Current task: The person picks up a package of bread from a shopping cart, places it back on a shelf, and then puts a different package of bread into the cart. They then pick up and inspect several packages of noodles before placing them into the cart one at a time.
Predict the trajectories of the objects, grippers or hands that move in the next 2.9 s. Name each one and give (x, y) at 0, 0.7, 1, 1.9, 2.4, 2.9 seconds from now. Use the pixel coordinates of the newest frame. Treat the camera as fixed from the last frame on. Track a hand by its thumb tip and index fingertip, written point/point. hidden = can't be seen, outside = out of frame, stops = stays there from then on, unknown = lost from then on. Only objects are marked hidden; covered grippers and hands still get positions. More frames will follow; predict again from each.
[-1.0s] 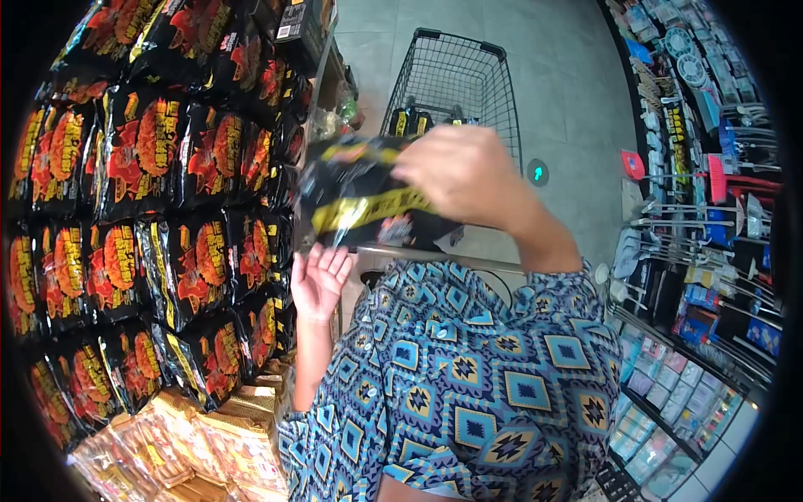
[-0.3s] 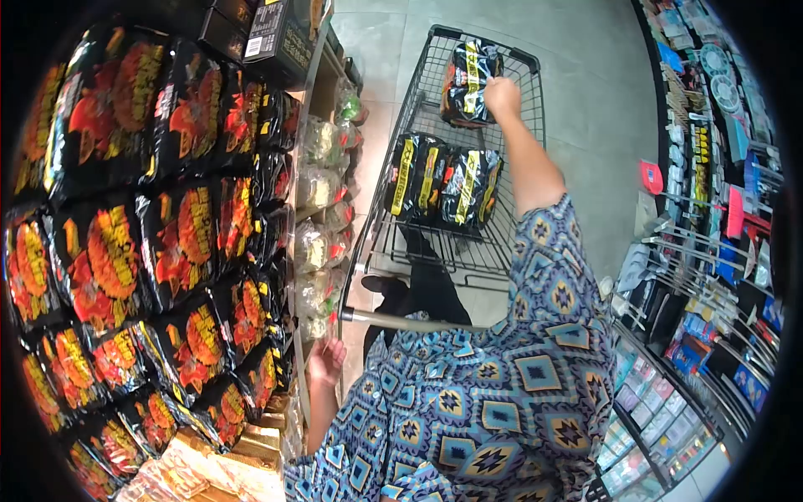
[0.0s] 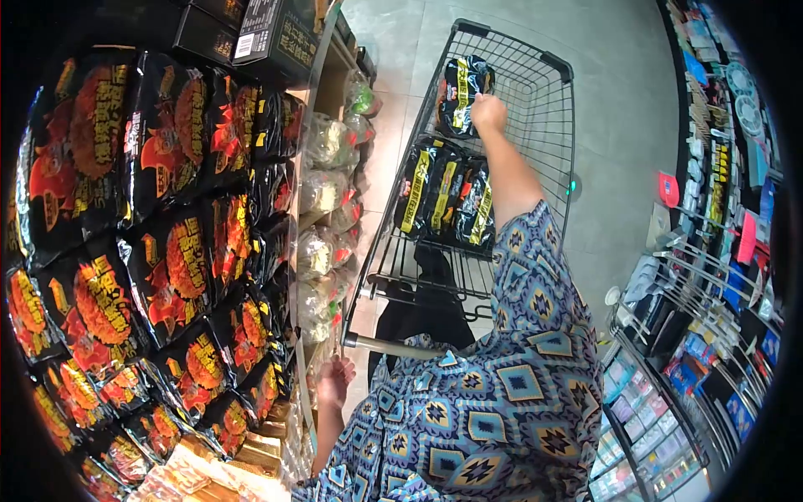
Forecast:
black noodle multipack with yellow stripe: (463, 97) (453, 112) (435, 171) hidden hidden hidden
left hand: (327, 360)/(339, 358) (329, 355)/(336, 351) (329, 357)/(334, 353) (337, 375)/(342, 371) stops
right hand: (477, 94)/(480, 103) (469, 122)/(467, 128) (427, 188)/(427, 179) (54, 346)/(47, 329) (60, 317)/(54, 316) (59, 330)/(54, 318)

